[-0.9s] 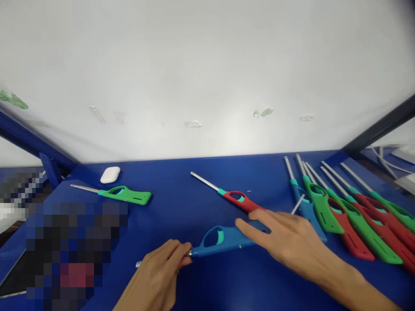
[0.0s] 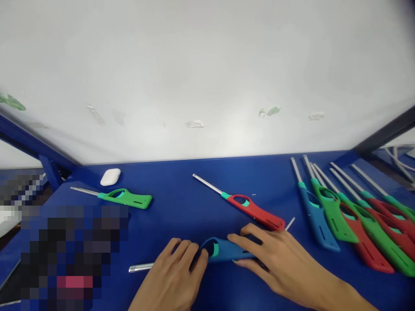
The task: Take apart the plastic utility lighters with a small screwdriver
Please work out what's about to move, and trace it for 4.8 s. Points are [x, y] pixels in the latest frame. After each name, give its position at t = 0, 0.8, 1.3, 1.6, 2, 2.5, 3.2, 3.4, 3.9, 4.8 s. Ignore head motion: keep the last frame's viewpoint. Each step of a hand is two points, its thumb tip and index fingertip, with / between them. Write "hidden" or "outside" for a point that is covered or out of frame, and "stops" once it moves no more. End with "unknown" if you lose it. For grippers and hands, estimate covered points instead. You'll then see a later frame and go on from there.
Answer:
blue utility lighter body: [222, 251] [222, 255] [223, 254] [224, 255] [223, 251] [224, 248] [227, 241] [228, 236] [224, 236] [223, 234]
blue lighter casing half: hidden hidden hidden hidden hidden hidden [227, 267] [224, 267] [218, 264] [221, 263]
small screwdriver: [288, 226] [283, 225] [284, 225] [283, 226] [285, 225] [288, 226] [295, 229] [297, 229] stops
teal plastic trigger: [215, 250] [215, 254] [216, 254] [216, 253] [216, 249] [217, 245] [223, 242] [219, 237] [215, 236] [213, 237]
clear fuel tank: hidden hidden hidden hidden hidden hidden [249, 264] [244, 264] [239, 266] [240, 268]
metal nozzle tube with igniter wires: [143, 267] [141, 277] [145, 276] [147, 266] [148, 261] [146, 259] [152, 252] [147, 262] [150, 252] [152, 243]
left hand: [183, 264]/[204, 252] [194, 276]/[204, 266] [197, 273]/[206, 265] [195, 271]/[205, 263] [190, 266]/[204, 256] [190, 259]/[210, 252] [200, 242]/[212, 228] [198, 238]/[208, 225] [190, 238]/[204, 228] [198, 234]/[204, 230]
right hand: [241, 257]/[226, 238] [238, 261]/[226, 240] [241, 263]/[229, 242] [240, 266]/[228, 244] [239, 262]/[229, 242] [238, 256]/[231, 240] [243, 234]/[238, 228] [236, 249]/[234, 227] [240, 242]/[232, 226] [240, 242]/[233, 223]

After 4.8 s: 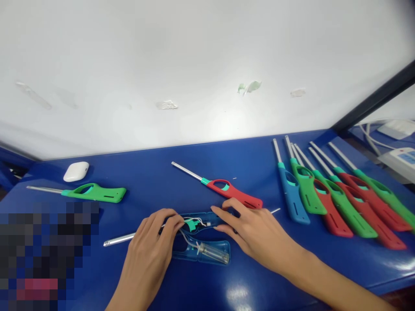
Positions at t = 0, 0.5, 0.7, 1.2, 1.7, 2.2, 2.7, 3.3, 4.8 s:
blue lighter casing half: [196, 251] [197, 252] [197, 252] [197, 252] [197, 252] [197, 252] [196, 261] [202, 267] [202, 267]
small screwdriver: [273, 212] [273, 213] [275, 214] [273, 215] [273, 214] [273, 213] [261, 217] [273, 210] [264, 207]
teal plastic trigger: [192, 225] [194, 226] [194, 225] [191, 230] [189, 228] [157, 207] stops
clear fuel tank: [215, 253] [217, 254] [217, 254] [217, 254] [217, 254] [217, 254] [210, 248] [219, 227] [199, 200]
metal nozzle tube with igniter wires: [121, 239] [129, 239] [127, 244] [126, 246] [122, 248] [118, 250] [130, 245] [118, 254] [139, 247]
left hand: [175, 224]/[182, 219] [181, 229]/[195, 217] [185, 230]/[195, 218] [187, 233]/[194, 224] [180, 232]/[193, 224] [172, 234]/[185, 225] [171, 244]/[195, 244] [169, 233]/[180, 215] [157, 236]/[164, 230]
right hand: [220, 227]/[213, 209] [219, 225]/[212, 209] [220, 226]/[213, 210] [219, 227]/[211, 210] [219, 227]/[210, 211] [219, 227]/[211, 211] [210, 259]/[214, 247] [222, 231]/[219, 223] [214, 224]/[206, 216]

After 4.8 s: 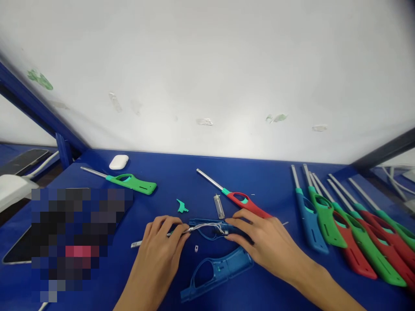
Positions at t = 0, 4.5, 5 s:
blue utility lighter body: [217, 229] [228, 218] [228, 218]
small screwdriver: [284, 224] [310, 259] [305, 255]
metal nozzle tube with igniter wires: [167, 235] [202, 187] [202, 187]
right hand: [232, 232]/[225, 222] [318, 267]/[305, 252] [326, 263]/[305, 256]

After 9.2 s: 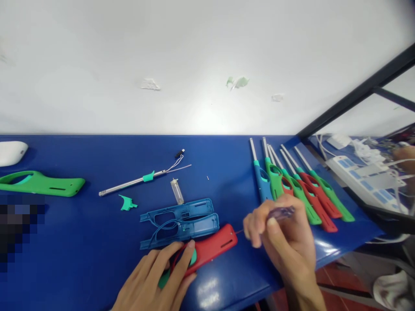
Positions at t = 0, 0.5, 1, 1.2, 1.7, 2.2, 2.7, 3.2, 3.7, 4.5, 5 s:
small screwdriver: [272, 216] [254, 233] [251, 231] [255, 232] [327, 242] [291, 230] [285, 228] [263, 251] [262, 237] [300, 260] [304, 253]
right hand: [277, 220]/[280, 210] [232, 231]/[233, 231] [229, 228]/[233, 234] [232, 228]/[237, 236] [329, 232]/[302, 255] [312, 226]/[290, 254] [293, 229]/[270, 238] [271, 258]/[273, 276] [282, 241]/[268, 244] [230, 228]/[232, 237] [249, 245]/[230, 238]

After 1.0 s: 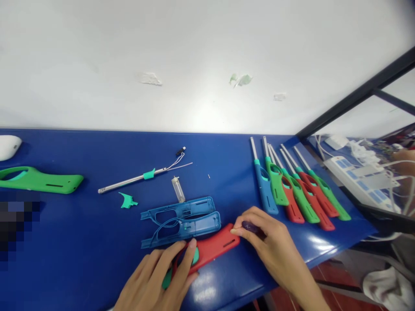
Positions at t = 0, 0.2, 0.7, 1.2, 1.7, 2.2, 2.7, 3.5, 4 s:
small screwdriver: [253, 229] [258, 230] [333, 241] [295, 228] [291, 227] [269, 250] [267, 236] [302, 257] [305, 251]
right hand: [231, 226]/[235, 232] [234, 227]/[239, 234] [336, 231]/[306, 254] [318, 225]/[294, 253] [299, 227]/[275, 237] [277, 256]/[279, 274] [287, 240]/[274, 243] [232, 226]/[234, 236] [250, 243]/[231, 237]

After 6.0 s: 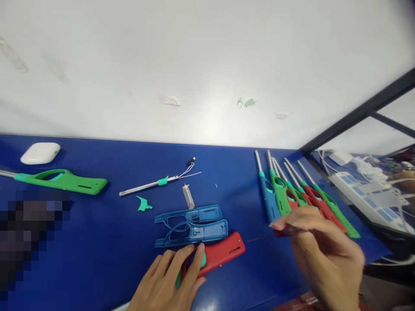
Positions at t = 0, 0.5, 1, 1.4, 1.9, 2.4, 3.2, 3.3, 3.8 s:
small screwdriver: [282, 232] [272, 232] [272, 232] [270, 232] [268, 236] [267, 232] [259, 241] [257, 240] [255, 239]
right hand: [290, 226]/[288, 224] [282, 230]/[281, 224] [288, 229]/[284, 224] [289, 229]/[285, 227] [276, 240]/[272, 248] [276, 234]/[271, 233] [243, 239]/[241, 240] [245, 237]/[242, 241] [247, 236]/[246, 248]

